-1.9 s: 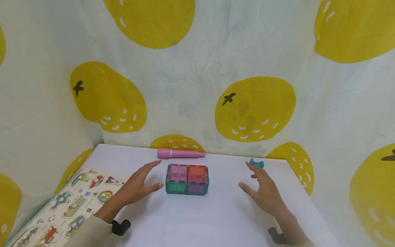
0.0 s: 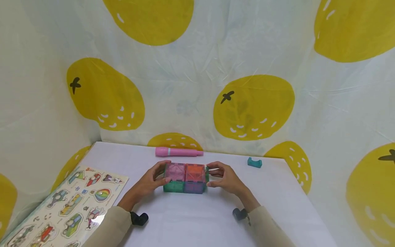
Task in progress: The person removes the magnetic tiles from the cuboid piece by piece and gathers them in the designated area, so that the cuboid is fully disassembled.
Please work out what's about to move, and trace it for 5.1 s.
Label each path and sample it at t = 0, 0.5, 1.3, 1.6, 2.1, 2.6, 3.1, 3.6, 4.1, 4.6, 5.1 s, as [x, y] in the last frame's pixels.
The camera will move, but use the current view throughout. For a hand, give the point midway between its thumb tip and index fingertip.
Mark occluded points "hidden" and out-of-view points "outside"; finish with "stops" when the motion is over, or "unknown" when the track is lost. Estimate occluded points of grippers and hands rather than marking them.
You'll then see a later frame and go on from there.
green square magnetic tile: [207, 176] [212, 182] [217, 170] stops
right hand: [210, 176] [220, 181] [226, 170] [226, 170] [223, 167] [209, 170] [206, 171] [206, 171] [205, 170] stops

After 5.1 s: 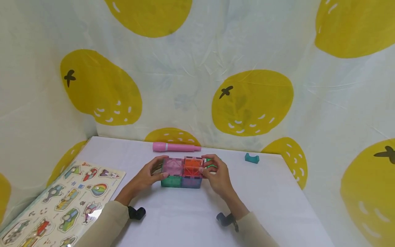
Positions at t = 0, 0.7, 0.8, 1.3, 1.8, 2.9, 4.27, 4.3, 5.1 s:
pink square magnetic tile: [193, 167] [198, 163] [205, 161] [231, 159] [237, 164] [237, 168] stops
blue square magnetic tile: [191, 183] [191, 183] [191, 183] [191, 183] [191, 183] [191, 183] [192, 182] [193, 183] [236, 173]
right hand: [204, 164] [210, 160] [217, 157] [244, 156] [249, 161] [246, 163] [205, 182] [206, 181] [250, 168]

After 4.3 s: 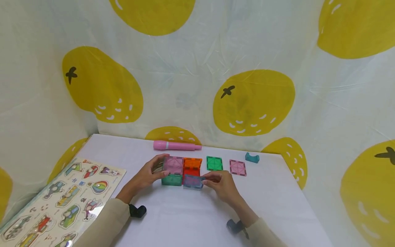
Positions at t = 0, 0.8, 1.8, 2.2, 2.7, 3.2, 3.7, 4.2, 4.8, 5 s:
blue square magnetic tile: [193, 182] [237, 172] [265, 170] stops
right hand: [206, 180] [251, 167] [277, 163] [276, 165] [275, 165] [274, 158] [248, 151] [215, 158] [204, 159] [206, 157]

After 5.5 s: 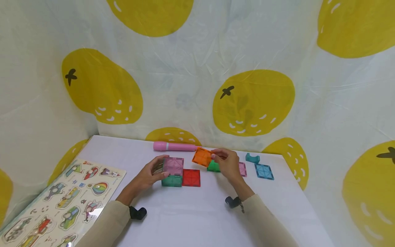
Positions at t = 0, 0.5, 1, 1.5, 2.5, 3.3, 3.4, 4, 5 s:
orange square magnetic tile: [202, 157] [215, 171] [219, 184] [216, 187] [217, 191] stops
red square magnetic tile: [191, 178] [191, 178] [191, 178] [191, 178] [191, 178] [198, 175] [201, 175] [231, 180] [243, 189]
right hand: [216, 154] [228, 165] [231, 177] [229, 179] [196, 179] [203, 177] [206, 177] [236, 183] [244, 186]

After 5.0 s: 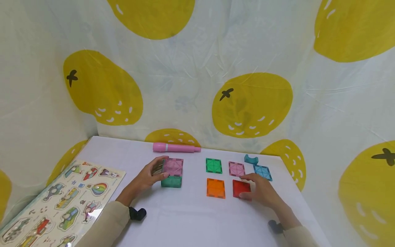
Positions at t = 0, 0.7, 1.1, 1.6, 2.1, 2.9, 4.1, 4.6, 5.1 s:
pink square magnetic tile: [173, 167] [173, 167] [173, 167] [173, 168] [172, 167] [174, 167] [199, 162] [232, 172] [261, 185]
right hand: [243, 187] [205, 171] [188, 168] [183, 167] [184, 165] [184, 166] [210, 161] [244, 172] [273, 184]

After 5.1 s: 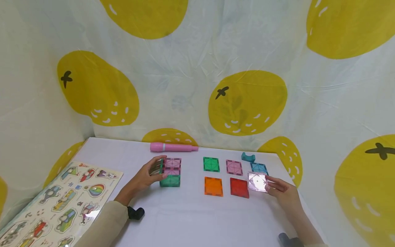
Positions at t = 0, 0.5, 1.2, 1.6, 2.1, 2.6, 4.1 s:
pink square magnetic tile: [258, 182] [266, 191] stops
pink square magnetic tile: [172, 163] [172, 163] [172, 163] [172, 163] [172, 163] [172, 163] [214, 186]
right hand: [270, 181] [280, 191] [262, 179] [223, 168] [190, 163] [182, 159] [228, 179]

